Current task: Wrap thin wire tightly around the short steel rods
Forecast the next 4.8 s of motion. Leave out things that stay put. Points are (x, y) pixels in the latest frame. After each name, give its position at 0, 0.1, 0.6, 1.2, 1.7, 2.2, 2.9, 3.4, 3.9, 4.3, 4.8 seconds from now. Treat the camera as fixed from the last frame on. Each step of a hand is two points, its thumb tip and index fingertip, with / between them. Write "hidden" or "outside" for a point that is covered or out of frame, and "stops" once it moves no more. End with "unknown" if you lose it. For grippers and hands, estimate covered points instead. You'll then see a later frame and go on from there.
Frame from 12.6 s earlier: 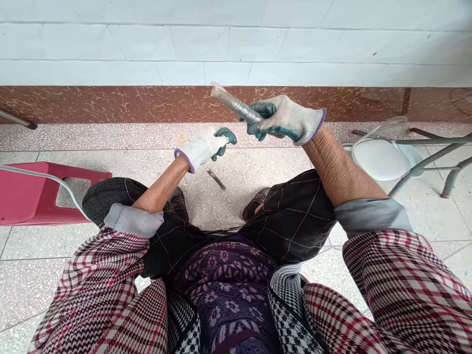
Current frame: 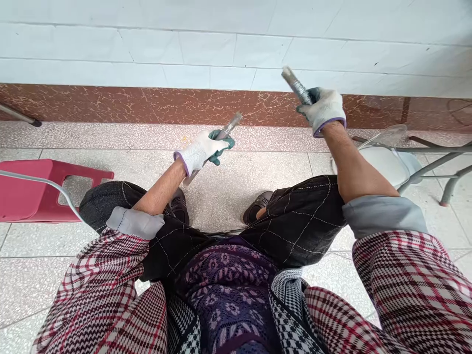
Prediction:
wire-wrapped short rod: (301, 91) (290, 103) (253, 128) (241, 145) (231, 157) (227, 149) (245, 144) (235, 143) (245, 156) (252, 165) (239, 148)
dark gray steel rod: (214, 148) (215, 141) (216, 137) (219, 113) (228, 85) (220, 68) (215, 49) (218, 82) (219, 78) (201, 60) (203, 62)
left hand: (232, 143)/(229, 143) (232, 144)/(227, 143) (229, 139)/(225, 135) (234, 121)/(236, 111) (243, 77)/(254, 73) (239, 62)/(249, 52) (242, 21)/outside (234, 62)/(246, 49) (234, 64)/(246, 54) (215, 31)/(224, 2) (210, 42)/(225, 12)
right hand: (294, 109)/(297, 100) (292, 119)/(294, 111) (257, 139)/(256, 136) (256, 134)/(253, 127) (256, 129)/(252, 116) (215, 109)/(219, 102) (256, 45)/(249, 41) (239, 74)/(240, 79) unknown

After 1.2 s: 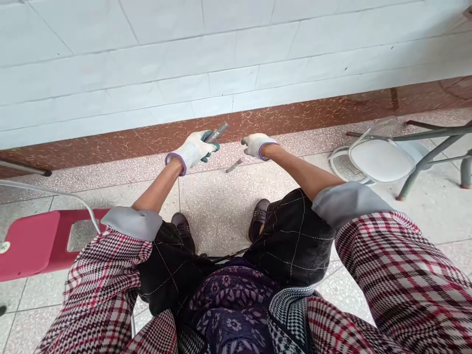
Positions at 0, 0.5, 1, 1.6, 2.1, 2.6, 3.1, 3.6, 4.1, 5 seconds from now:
wire-wrapped short rod: (234, 165) (225, 179) (215, 181) (227, 179) (221, 176) (234, 184) (243, 190) (227, 177) (231, 167) (232, 165)
dark gray steel rod: (204, 146) (205, 126) (192, 118) (183, 108) (194, 126) (194, 124) (175, 114) (178, 114) (176, 123) (178, 142)
left hand: (219, 150)/(220, 141) (216, 117)/(225, 112) (208, 110)/(214, 102) (199, 87)/(202, 67) (204, 109)/(212, 98) (205, 110)/(213, 102) (181, 92)/(184, 70) (180, 99)/(187, 75) (187, 107)/(189, 94) (196, 130)/(194, 121)
right hand: (246, 153)/(243, 145) (245, 149)/(239, 137) (198, 146)/(200, 138) (220, 94)/(214, 91) (212, 115)/(215, 116) unknown

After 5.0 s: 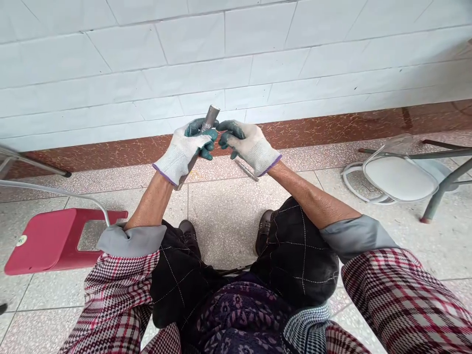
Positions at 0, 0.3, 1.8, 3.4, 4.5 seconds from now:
dark gray steel rod: (198, 146) (192, 145) (208, 142) (219, 173) (201, 154)
left hand: (215, 135)/(214, 127) (199, 116)/(208, 120) (217, 149)/(218, 151) (215, 177)/(217, 178) (202, 159)/(199, 159)
right hand: (219, 136)/(215, 131) (223, 132)/(223, 138) (236, 133)/(232, 137) (239, 151)/(237, 153) (215, 184)/(216, 185)

